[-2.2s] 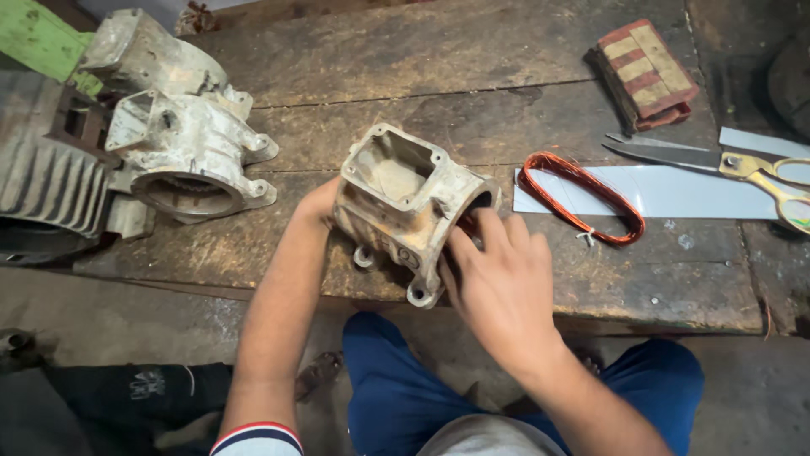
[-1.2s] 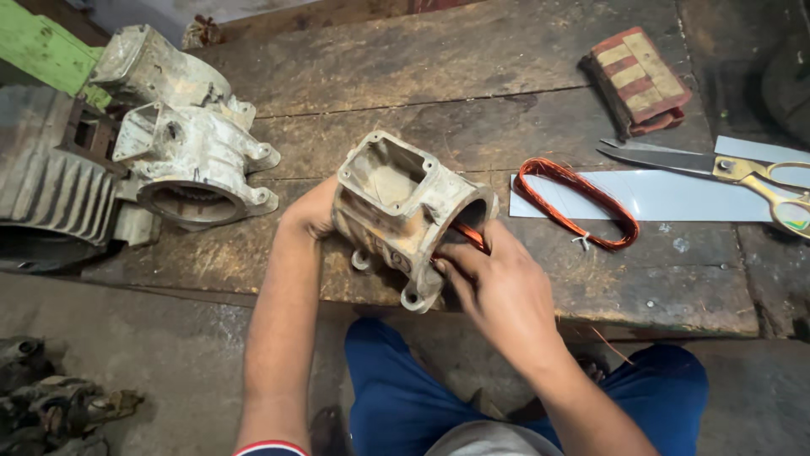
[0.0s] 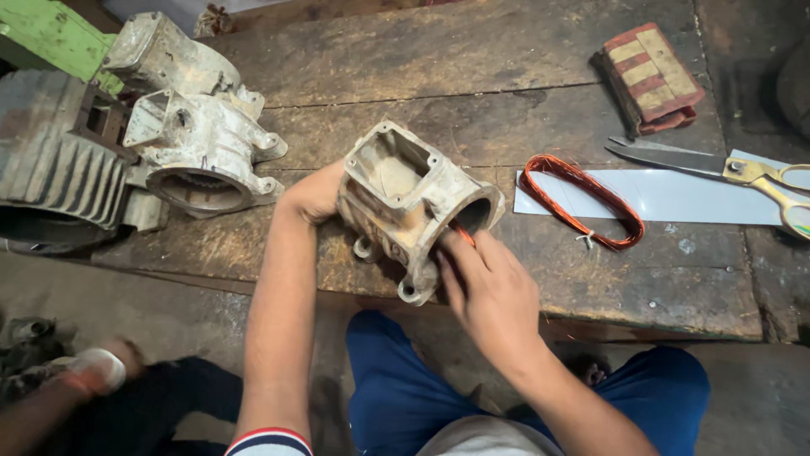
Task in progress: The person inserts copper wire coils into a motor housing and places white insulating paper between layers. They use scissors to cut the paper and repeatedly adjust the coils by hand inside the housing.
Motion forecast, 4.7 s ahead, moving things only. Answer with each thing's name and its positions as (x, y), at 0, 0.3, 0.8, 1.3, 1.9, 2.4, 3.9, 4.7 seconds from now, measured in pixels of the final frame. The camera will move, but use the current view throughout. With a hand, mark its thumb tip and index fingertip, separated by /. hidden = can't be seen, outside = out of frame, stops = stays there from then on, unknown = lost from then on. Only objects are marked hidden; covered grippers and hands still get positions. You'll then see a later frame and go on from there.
beige metal motor housing marked 2: (410, 209) (411, 210) (409, 210) (425, 212) (394, 225) stops
copper wire coil: (462, 237) (460, 241) (462, 242) (455, 247) (445, 253) stops
copper wire coil: (582, 203) (582, 203) (582, 203) (582, 203) (579, 202) (521, 183) (519, 221) (519, 221)
gold-handled scissors: (738, 168) (738, 168) (738, 168) (738, 168) (738, 168) (749, 170) (649, 407) (626, 363)
long white insulating paper strip: (677, 198) (677, 198) (677, 198) (677, 198) (677, 198) outside outside outside
left hand: (385, 206)/(401, 160) (385, 214)/(403, 163) (380, 220)/(399, 175) (383, 201)/(401, 165) (450, 391)/(446, 388) (639, 267)/(592, 195) (622, 266)/(609, 248) (636, 286)/(639, 263)
right hand: (444, 260)/(447, 242) (466, 290)/(444, 249) (464, 290)/(445, 250) (470, 290)/(441, 258) (613, 263)/(637, 229) outside (608, 451)/(621, 448) (589, 421)/(586, 401)

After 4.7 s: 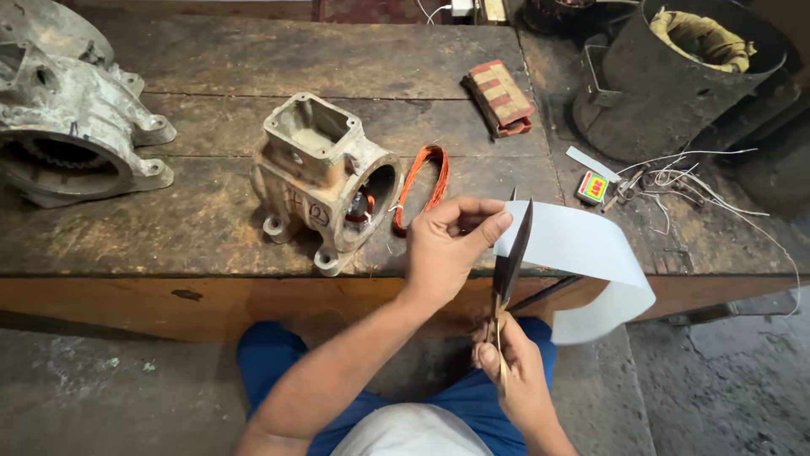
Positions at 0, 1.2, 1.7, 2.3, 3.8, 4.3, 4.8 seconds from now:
gold-handled scissors: (502, 298) (520, 278) (575, 225) (533, 182) stops
long white insulating paper strip: (607, 250) (619, 236) (578, 153) stops
small white paper piece: hidden (506, 208) (501, 228) (477, 330) hidden hidden (353, 225)
left hand: (503, 220)/(503, 207) (502, 200)/(506, 203) (505, 204)/(498, 210) (459, 329)/(459, 314) (292, 184)/(301, 154) (292, 199)/(305, 145) (297, 194)/(301, 143)
right hand: (481, 345)/(478, 340) (512, 319)/(509, 328) (585, 259)/(612, 254) (495, 326)/(492, 305) (355, 228)/(372, 219) (353, 226)/(363, 219) (351, 235)/(360, 217)

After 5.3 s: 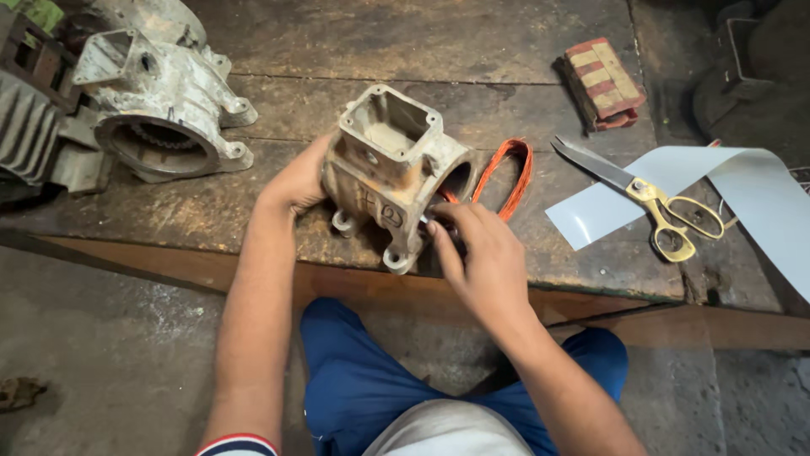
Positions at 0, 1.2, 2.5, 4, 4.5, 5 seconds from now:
copper wire coil: (502, 181) (500, 185) (548, 180) stops
left hand: (368, 196)/(379, 130) (313, 151)/(346, 130) (376, 131)/(375, 120) (351, 111)/(367, 114) (354, 109)/(385, 125) (364, 114)/(387, 121)
right hand: (430, 230)/(438, 216) (468, 240)/(492, 218) (465, 219)/(445, 207) (439, 200)/(456, 184) (460, 241)/(474, 216) (452, 240)/(476, 219)

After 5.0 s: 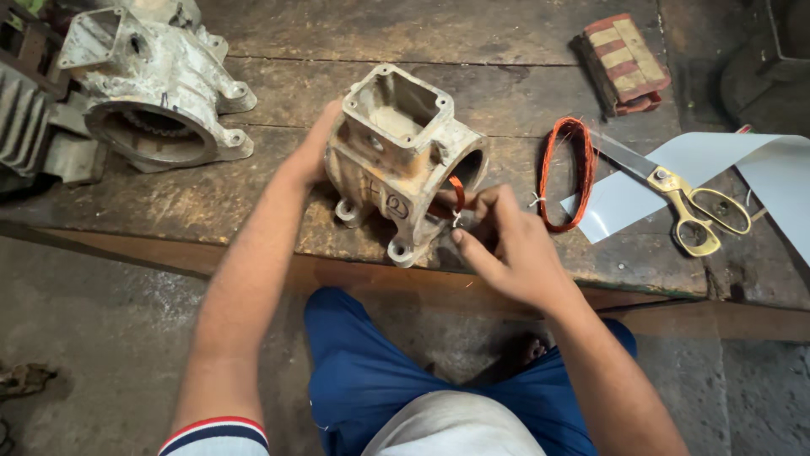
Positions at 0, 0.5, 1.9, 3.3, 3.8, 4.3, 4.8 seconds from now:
beige metal motor housing marked 2: (399, 160) (401, 152) (406, 151) (401, 153) (407, 151) (411, 148) (414, 148)
left hand: (362, 97)/(387, 104) (357, 94)/(388, 109) (368, 104)/(396, 121) (356, 96)/(389, 110) (354, 96)/(392, 110) stops
right hand: (458, 235)/(484, 211) (447, 228)/(477, 206) (461, 206)/(467, 167) (453, 235)/(458, 213) (451, 232)/(449, 193) (452, 227)/(459, 193) (454, 223)/(461, 176)

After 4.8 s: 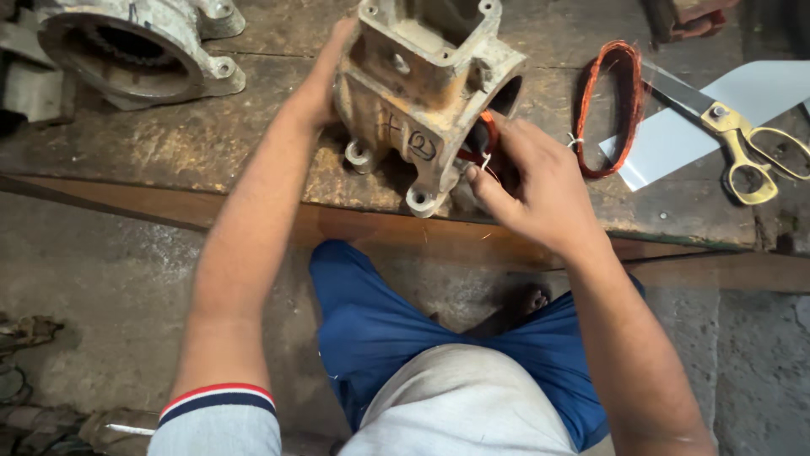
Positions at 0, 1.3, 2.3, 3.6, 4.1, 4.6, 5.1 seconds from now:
beige metal motor housing marked 2: (421, 86) (416, 92) (432, 67) (454, 63) (396, 71) (417, 85) (409, 92)
copper wire coil: (483, 138) (492, 141) (518, 135) (518, 135) (518, 135) (518, 135) (503, 121)
left hand: (357, 13)/(399, 32) (397, 54)/(405, 29) unknown
right hand: (478, 174)/(487, 116) (486, 125)/(493, 99) (508, 111)/(524, 87) (541, 82)/(556, 62) (523, 129)/(516, 88) (528, 82)/(524, 49) (516, 166)/(486, 141)

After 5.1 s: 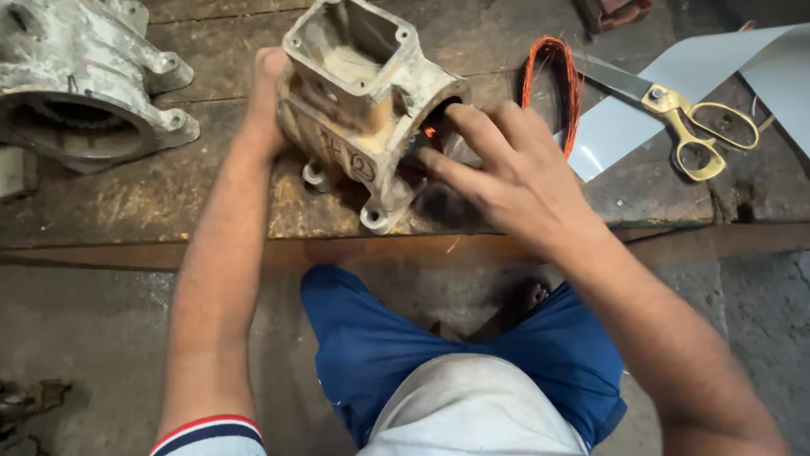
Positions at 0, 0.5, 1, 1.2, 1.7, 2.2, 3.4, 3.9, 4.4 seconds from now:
beige metal motor housing marked 2: (363, 108) (371, 110) (366, 108) (374, 108) (378, 118) (374, 114) (381, 109) (385, 106) (389, 100)
copper wire coil: (429, 133) (425, 126) (424, 129) (425, 130) (424, 157) (422, 160) (425, 156) (426, 152) (425, 147)
left hand: (323, 70)/(326, 68) (326, 65)/(333, 75) (305, 43)/(340, 60) (311, 39)/(343, 56) (317, 48)/(342, 57) (312, 43)/(342, 54) (314, 39)/(343, 50) (326, 47)/(346, 52) (303, 33)/(342, 30)
right hand: (464, 170)/(427, 151) (450, 180)/(424, 168) (455, 177)/(416, 164) (444, 172)/(431, 147) (459, 187)/(445, 165) (455, 193)/(423, 161) (458, 186)/(439, 151) (462, 176)/(447, 135) (465, 166)/(450, 125)

